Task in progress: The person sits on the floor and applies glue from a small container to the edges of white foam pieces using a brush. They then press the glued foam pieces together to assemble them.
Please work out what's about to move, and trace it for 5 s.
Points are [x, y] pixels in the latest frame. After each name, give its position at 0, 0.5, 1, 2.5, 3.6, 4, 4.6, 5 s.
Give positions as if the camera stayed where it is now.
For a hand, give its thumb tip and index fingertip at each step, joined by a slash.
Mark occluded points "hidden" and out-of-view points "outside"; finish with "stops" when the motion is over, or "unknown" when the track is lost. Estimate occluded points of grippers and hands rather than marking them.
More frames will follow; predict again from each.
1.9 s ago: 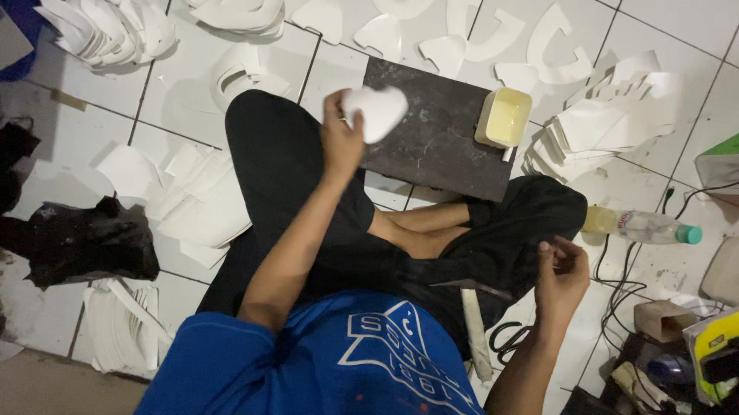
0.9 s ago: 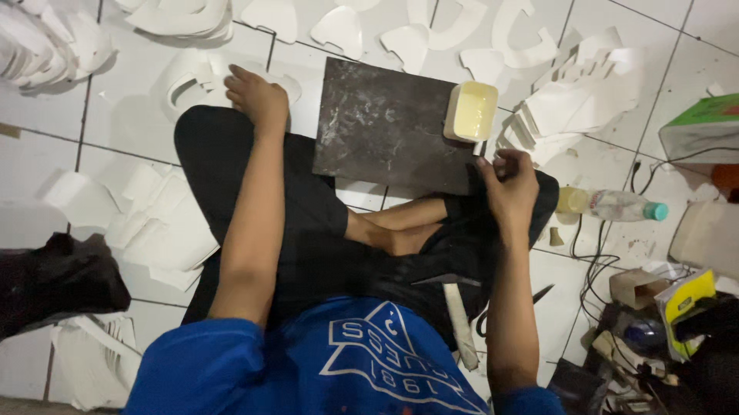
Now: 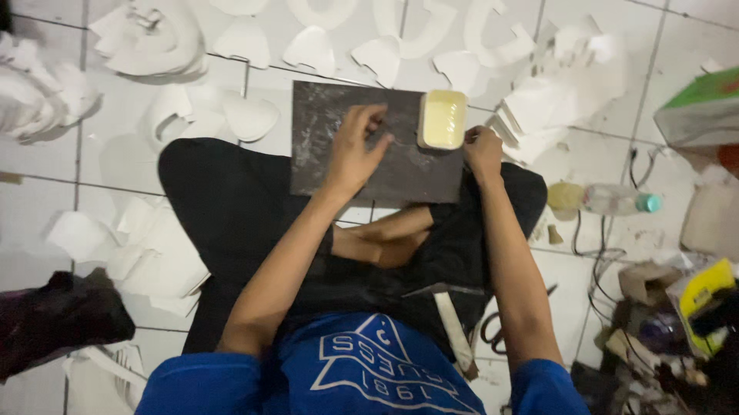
small white shield-shaped foam piece: [242, 43] [242, 43] [254, 41] [297, 138] [394, 126] [366, 151] [382, 148] [382, 148]
white U-shaped foam piece: [240, 6] [240, 6] [240, 6] [240, 6] [240, 6] outside outside [396, 192]
yellow glue container: [442, 120] [442, 120] [442, 120] [479, 116] stops
left hand: [384, 135]/[378, 104] [239, 42]/[224, 26] [248, 45]/[226, 26] [301, 140]/[299, 130] [298, 71]/[288, 70] [262, 14]/outside outside [375, 201]/[378, 172]
right hand: [463, 136]/[467, 137] [466, 131]/[472, 133] [447, 142]/[495, 108] [472, 140]/[503, 96] [407, 139]/[442, 104] [387, 150]/[401, 114] [426, 140]/[425, 128] [424, 185]/[429, 160]

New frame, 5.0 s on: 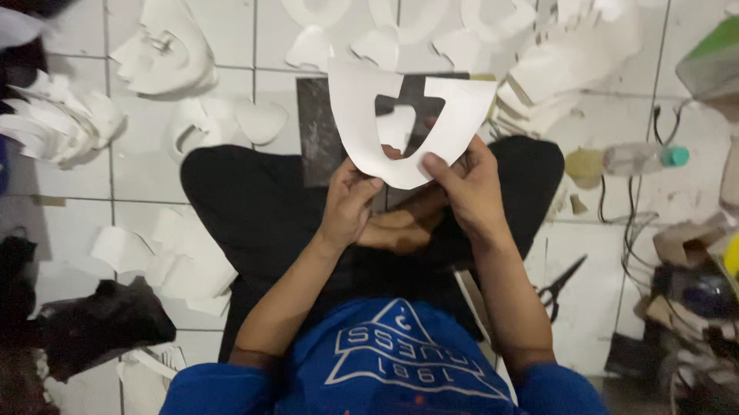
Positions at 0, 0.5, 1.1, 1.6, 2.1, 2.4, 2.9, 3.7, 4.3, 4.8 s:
white U-shaped foam piece: [404, 167] [541, 194] [431, 181] [397, 173] [395, 169] [396, 176] [392, 161] [390, 158] [390, 158] [380, 156]
left hand: [384, 178]/[385, 150] [385, 145]/[392, 118] [327, 146]/[377, 160] [379, 162]/[365, 147] [379, 160]/[374, 149] [377, 163]/[369, 156] [375, 152]/[367, 137] [376, 149]/[359, 153] [374, 158]/[359, 140] [416, 201]/[403, 164]
right hand: [430, 157]/[434, 133] [524, 201]/[558, 167] [440, 165]/[467, 131] [412, 162]/[426, 141] [418, 163]/[428, 148] [415, 168]/[425, 149] [408, 153]/[414, 131] [407, 152]/[416, 140] [408, 153]/[419, 140] [410, 158]/[421, 151]

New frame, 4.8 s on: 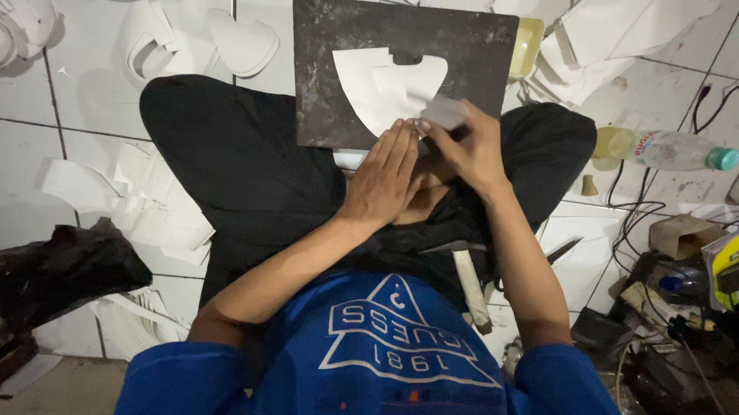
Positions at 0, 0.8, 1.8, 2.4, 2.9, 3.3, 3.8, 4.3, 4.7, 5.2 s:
small white shield-shaped foam piece: [409, 88] [404, 85] [406, 82] [402, 83] [391, 83] [385, 89] [393, 89] [393, 91] [396, 88] [400, 90]
white U-shaped foam piece: [393, 118] [396, 112] [395, 106] [392, 105] [362, 85] [394, 36] [389, 46] [392, 44] stops
left hand: [426, 173]/[419, 130] [423, 143]/[422, 107] [422, 111]/[431, 88] [423, 119]/[432, 86] [395, 152]/[389, 138] [361, 55]/[364, 52] [376, 109]/[406, 81] [388, 104]/[394, 88] [377, 95]/[395, 49] [382, 98]/[398, 53]
right hand: [428, 124]/[442, 115] [447, 96]/[462, 83] [443, 65]/[463, 52] [445, 63]/[439, 57] [414, 115]/[426, 109] [461, 151]/[462, 106] [423, 66]/[438, 66] [428, 59]/[436, 64] [423, 66]/[434, 71] [438, 85]/[455, 59]

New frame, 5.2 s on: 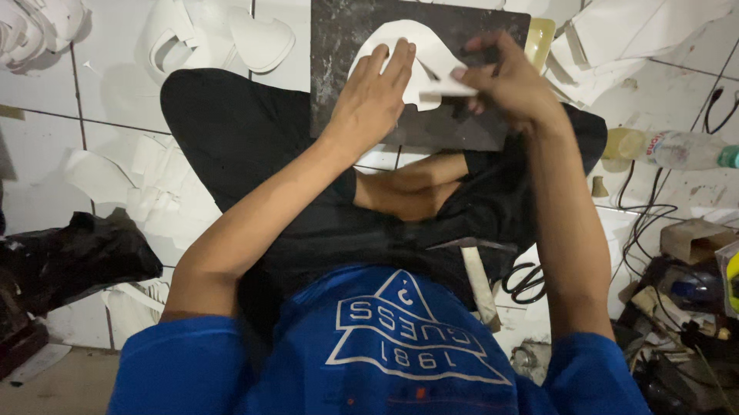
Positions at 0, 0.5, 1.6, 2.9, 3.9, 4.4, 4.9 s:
small white shield-shaped foam piece: [413, 83] [411, 85] [405, 86] [429, 230] [408, 250] [403, 236] [377, 204]
white U-shaped foam piece: [408, 38] [411, 41] [416, 43] [441, 184] [422, 230] [404, 205] [415, 183]
left hand: [395, 93]/[412, 49] [387, 97]/[425, 67] [397, 74]/[416, 49] [433, 200]/[423, 197] [414, 230]/[416, 225] [378, 224]/[374, 206] [371, 222]/[353, 166]
right hand: [450, 80]/[467, 56] [446, 94]/[459, 81] [435, 146]/[424, 108] [450, 191]/[458, 189] [420, 238]/[425, 223] [425, 219]/[425, 220] [414, 205]/[425, 203]

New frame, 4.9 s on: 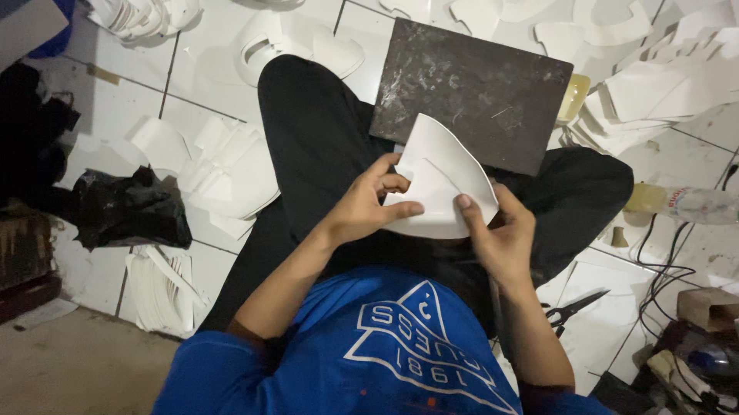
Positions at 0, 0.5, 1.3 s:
small white shield-shaped foam piece: [426, 194] [243, 162] hidden
white U-shaped foam piece: [464, 179] [276, 160] hidden
left hand: [418, 210]/[409, 158] [233, 184]/[224, 155] outside
right hand: [461, 198]/[470, 198] [426, 222]/[426, 187] [574, 155]/[570, 183]

